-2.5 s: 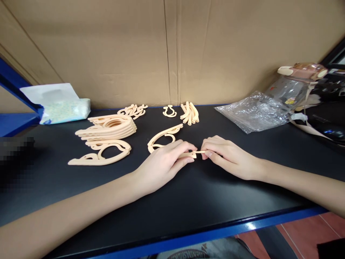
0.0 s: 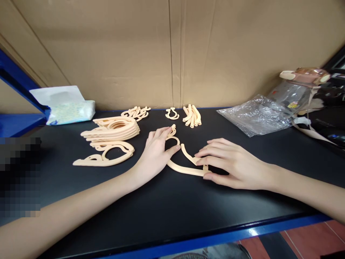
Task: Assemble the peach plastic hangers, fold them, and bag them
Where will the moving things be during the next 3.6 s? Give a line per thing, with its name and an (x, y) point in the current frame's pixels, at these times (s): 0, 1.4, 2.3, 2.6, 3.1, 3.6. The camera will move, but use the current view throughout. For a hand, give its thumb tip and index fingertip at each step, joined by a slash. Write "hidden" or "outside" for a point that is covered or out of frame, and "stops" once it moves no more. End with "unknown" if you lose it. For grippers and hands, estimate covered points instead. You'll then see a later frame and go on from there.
peach folding hanger: (174, 157) (174, 156) (188, 160) (190, 165) (206, 166) (207, 167)
small peach hanger clip: (193, 158) (200, 161) (198, 155) (198, 156) (201, 153) (196, 156)
left hand: (178, 144)/(174, 128) (174, 143)/(172, 125) (192, 160)/(189, 135) (177, 152)/(190, 143) (188, 165)/(193, 152) (198, 182)/(197, 143)
right hand: (206, 176)/(198, 167) (213, 169)/(205, 178) (208, 151)/(203, 154) (209, 152)/(202, 152) (208, 152)/(198, 150) (208, 157)/(207, 152)

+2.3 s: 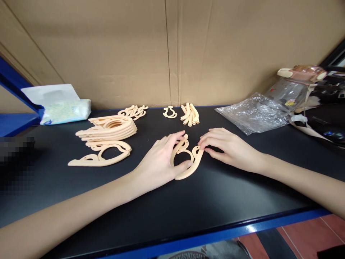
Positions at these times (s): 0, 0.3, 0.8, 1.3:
peach folding hanger: (186, 158) (188, 164) (204, 165) (204, 165)
left hand: (190, 159)/(186, 134) (174, 150)/(187, 142) (185, 163)/(191, 151) (196, 180)/(195, 142)

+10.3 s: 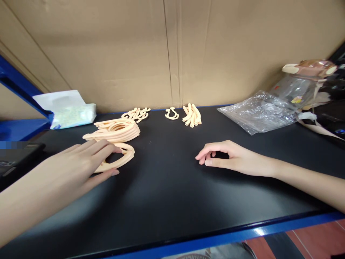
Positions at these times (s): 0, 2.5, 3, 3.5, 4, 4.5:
peach folding hanger: (116, 158) (118, 159) (113, 158) (108, 156) stops
left hand: (115, 163)/(119, 150) (111, 157)/(133, 156) unknown
right hand: (205, 163)/(197, 163) (206, 163)/(198, 163) (206, 163)/(198, 163) (207, 163)/(198, 163) (206, 162)/(198, 163) (205, 157)/(197, 155)

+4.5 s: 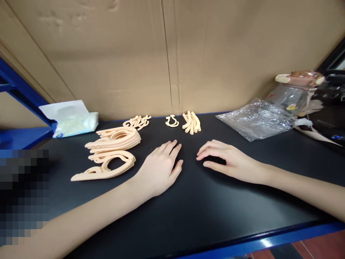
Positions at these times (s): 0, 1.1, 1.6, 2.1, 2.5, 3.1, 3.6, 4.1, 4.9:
small peach hanger clip: hidden hidden hidden hidden hidden (163, 122) (165, 110) (188, 164) (183, 164)
peach hanger hook: hidden hidden hidden hidden hidden hidden hidden (176, 149) (174, 159)
left hand: (179, 160)/(179, 145) (148, 118)/(143, 116) unknown

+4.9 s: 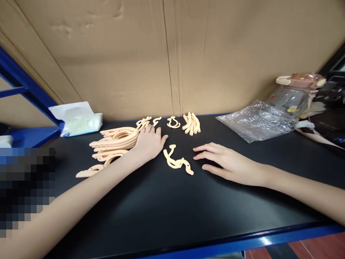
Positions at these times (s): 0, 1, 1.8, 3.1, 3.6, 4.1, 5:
small peach hanger clip: (180, 163) (180, 163) (180, 163) (182, 166) (187, 182) (187, 195) (177, 191)
peach hanger hook: (171, 158) (171, 158) hidden hidden (179, 176) (187, 173) (183, 172)
small peach hanger clip: (156, 122) (168, 145) (170, 149) (171, 149) (181, 160) (174, 174) (173, 175)
pair of curved peach hanger arms: hidden hidden (194, 123) (204, 124) (206, 138) (183, 152) (178, 151)
left hand: (165, 136)/(159, 130) (179, 169)/(178, 148) (180, 169)/(183, 158) (180, 169)/(184, 159) (182, 186)/(190, 172) (175, 162)/(182, 156) (171, 159)/(166, 160)
right hand: (204, 168)/(194, 161) (204, 167)/(194, 161) (198, 137)/(191, 125) (206, 131)/(211, 132) (218, 147)/(218, 150) (195, 160)/(193, 161) (191, 168)/(189, 169)

